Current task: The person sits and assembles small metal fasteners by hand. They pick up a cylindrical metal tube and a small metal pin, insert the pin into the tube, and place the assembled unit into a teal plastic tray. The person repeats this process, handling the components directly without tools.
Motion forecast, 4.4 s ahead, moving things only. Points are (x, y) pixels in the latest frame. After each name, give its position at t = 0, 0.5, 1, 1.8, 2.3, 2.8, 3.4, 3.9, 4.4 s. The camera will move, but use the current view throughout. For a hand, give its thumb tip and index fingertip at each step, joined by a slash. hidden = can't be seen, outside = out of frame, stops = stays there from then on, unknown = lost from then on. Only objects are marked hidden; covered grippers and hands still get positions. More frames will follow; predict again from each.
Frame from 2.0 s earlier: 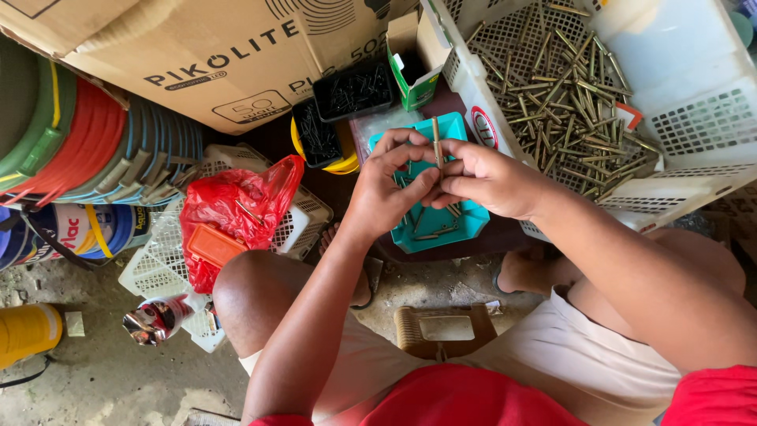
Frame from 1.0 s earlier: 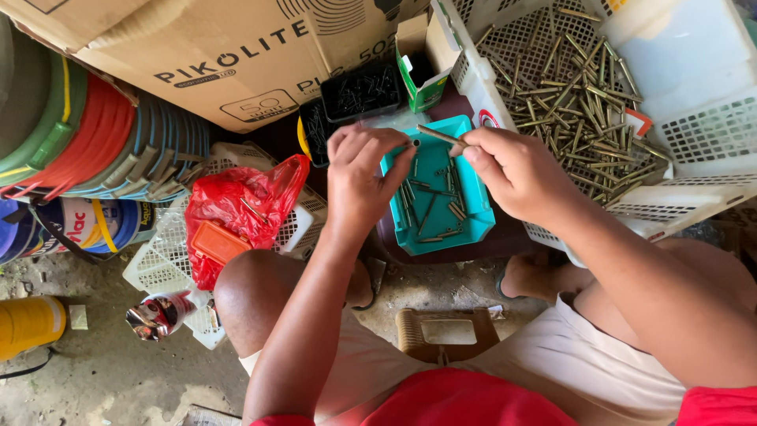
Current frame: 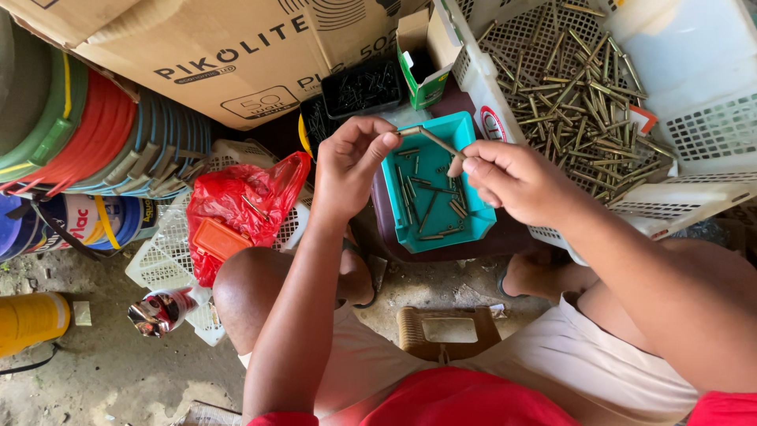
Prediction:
brass-colored metal bolt: (441, 143) (442, 146) (436, 153) (415, 142) (397, 144) (365, 121) (412, 120) (401, 117) (412, 124)
short metal sleeve: (408, 131) (409, 134) (411, 147) (396, 131) hidden hidden hidden hidden hidden
left hand: (394, 134)/(394, 130) (395, 133)/(400, 136) (396, 138)/(398, 137) (412, 139)/(426, 131) (382, 128)/(401, 124) (375, 134)/(393, 132) (397, 137)/(417, 133) (391, 134)/(411, 137) (400, 140)/(411, 144)
right hand: (470, 163)/(455, 182) (470, 152)/(463, 155) (468, 156)/(460, 158) (436, 172)/(426, 170) (421, 178)/(417, 189) (411, 172)/(422, 186) (435, 234)/(436, 242) (428, 251)/(440, 247) (453, 129)/(446, 121)

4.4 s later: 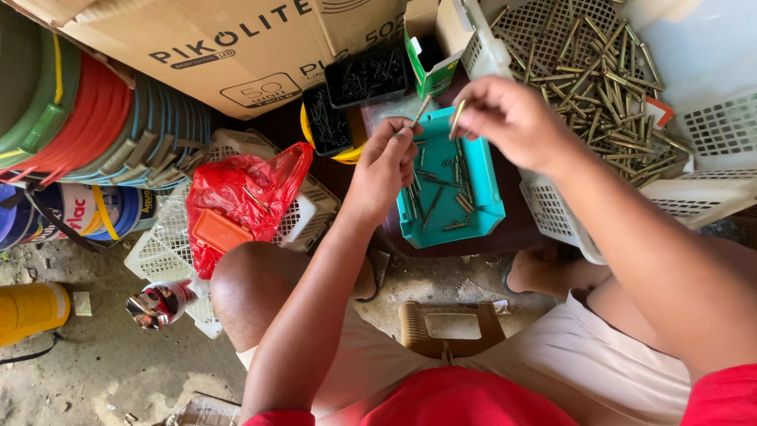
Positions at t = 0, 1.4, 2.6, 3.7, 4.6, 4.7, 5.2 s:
brass-colored metal bolt: (420, 114) (430, 134) (410, 113) (418, 121) (413, 142) (415, 132) (414, 128)
brass-colored metal tube: hidden hidden hidden (464, 92) (427, 129) (423, 122) (420, 121)
left hand: (407, 130)/(419, 136) (423, 137)/(438, 137) (393, 126)/(409, 130) (403, 128)/(412, 140) (407, 135)/(421, 146) (402, 132)/(420, 138) (401, 133)/(416, 142)
right hand: (463, 120)/(455, 111) (443, 125)/(441, 117) (430, 188)/(433, 188) (471, 95)/(473, 79) (426, 144)/(420, 119) (437, 130)/(434, 108) (451, 163)/(455, 167)

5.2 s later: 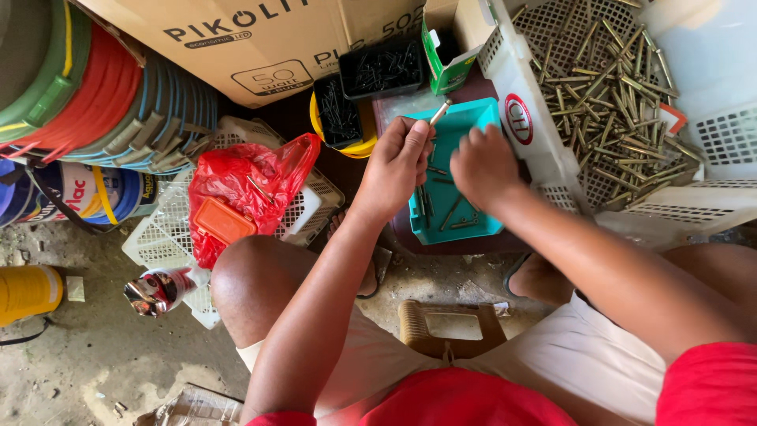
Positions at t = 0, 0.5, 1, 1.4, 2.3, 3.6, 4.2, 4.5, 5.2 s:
brass-colored metal bolt: (433, 121) (430, 121) (429, 120) (426, 115) hidden (454, 144) (439, 117) stops
brass-colored metal tube: (439, 114) (437, 114) (436, 114) (432, 110) hidden (467, 132) (444, 110) stops
left hand: (419, 125)/(433, 135) (417, 124)/(430, 132) (417, 124)/(429, 132) (412, 118)/(425, 126) (403, 162)/(398, 157) (444, 135)/(463, 137) (429, 126)/(439, 135) stops
right hand: (462, 160)/(466, 165) (451, 176)/(460, 183) (443, 183)/(448, 187) (443, 173)/(441, 172) (433, 167)/(436, 177) (467, 134)/(463, 124) (466, 148)/(466, 148) (460, 172)/(463, 181) (452, 176)/(454, 175)

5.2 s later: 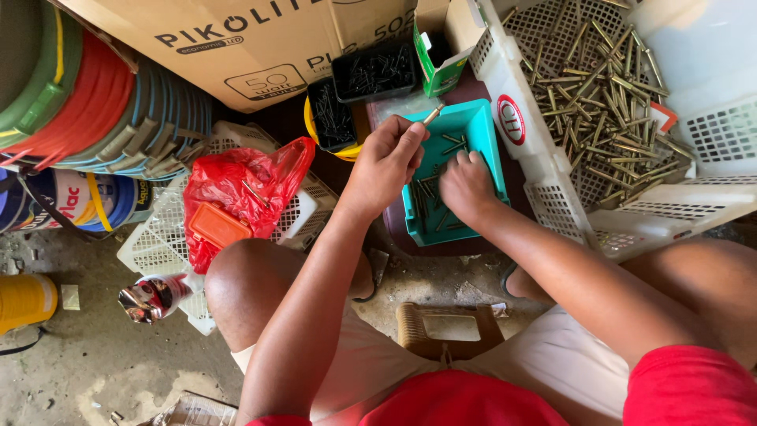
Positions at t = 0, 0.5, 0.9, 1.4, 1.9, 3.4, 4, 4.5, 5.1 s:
brass-colored metal bolt: (427, 121) (427, 121) (428, 132) (432, 137) (413, 131) (445, 152) (467, 171) (468, 178) (467, 183)
brass-colored metal tube: (433, 115) (433, 116) (434, 127) (437, 133) (419, 125) (451, 150) (471, 170) (476, 177) (476, 181)
small metal cone nut: hidden hidden (449, 118) (445, 125) (427, 115) (464, 149) (480, 165) (493, 176) (492, 182)
left hand: (417, 127)/(428, 138) (414, 128)/(427, 138) (418, 135)/(429, 146) (423, 135)/(433, 148) (404, 133)/(416, 144) (429, 151)/(438, 159) (449, 171)/(450, 178) (456, 186)/(454, 190) (458, 187)/(451, 187)
right hand: (446, 178)/(449, 177) (435, 180)/(433, 174) (456, 123)/(447, 115) (448, 130)/(447, 113) (446, 162)/(448, 156) (469, 155)/(469, 146) (487, 163)/(496, 170) (520, 155)/(516, 162) (502, 165)/(516, 188)

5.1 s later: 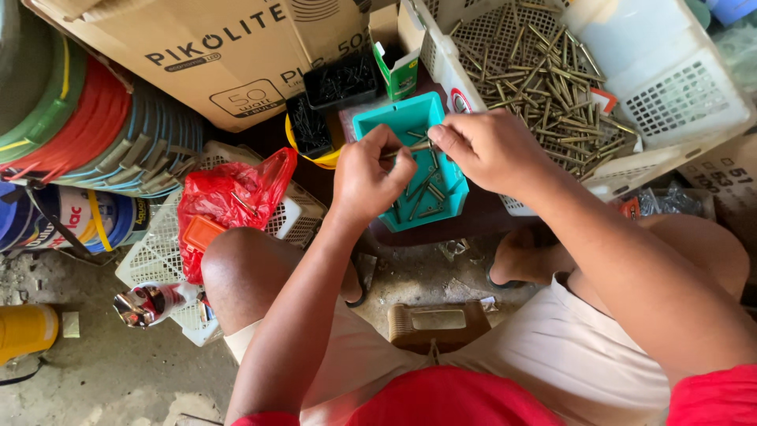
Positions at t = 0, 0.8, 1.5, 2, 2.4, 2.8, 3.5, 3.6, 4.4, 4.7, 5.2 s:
brass-colored metal bolt: (412, 149) (417, 145) (426, 132) (426, 128) (512, 77) hidden hidden hidden hidden hidden hidden
brass-colored metal tube: (419, 147) (424, 143) (431, 131) (431, 127) (519, 72) hidden hidden hidden hidden hidden hidden
small metal cone nut: (431, 143) (437, 141) (444, 128) hidden hidden hidden hidden hidden hidden hidden hidden
left hand: (406, 155)/(401, 157) (411, 153)/(408, 153) (413, 141)/(413, 143) (415, 134)/(418, 139) (414, 115)/(409, 110) (353, 107)/(354, 108) (324, 109)/(329, 108) (324, 108)/(330, 108) (344, 117)/(348, 118) (354, 123)/(356, 122) (368, 135)/(371, 129)
right hand: (434, 125)/(453, 148) (442, 126)/(450, 155) (452, 95)/(457, 140) (444, 123)/(449, 118) (525, 63)/(527, 53) (512, 69)/(517, 55) (427, 166)/(423, 166) (420, 169)/(421, 171) (416, 181)/(422, 186) (400, 150)/(401, 142) (390, 124)/(384, 127)

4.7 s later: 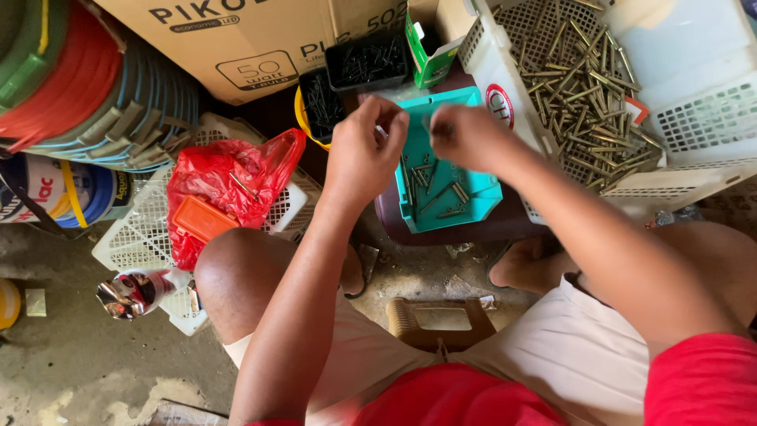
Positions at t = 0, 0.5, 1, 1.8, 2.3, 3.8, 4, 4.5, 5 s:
brass-colored metal bolt: hidden (419, 100) (412, 98) (429, 113) (442, 125) (425, 102) (425, 101) (421, 101) (415, 105)
brass-colored metal tube: hidden hidden hidden (456, 108) (476, 113) hidden hidden hidden hidden
left hand: (403, 118)/(402, 115) (412, 131)/(413, 123) (404, 127)/(409, 119) (416, 133)/(417, 125) (427, 137)/(432, 130) (417, 117)/(424, 117) (416, 116)/(423, 116) (414, 114)/(428, 115) (409, 115)/(423, 115)
right hand: (432, 145)/(433, 136) (429, 118)/(421, 119) (431, 170)/(432, 166) (464, 122)/(454, 104) (485, 116)/(480, 112) (453, 164)/(462, 171) (446, 181)/(457, 187) (437, 192)/(443, 196) (438, 133)/(436, 129)

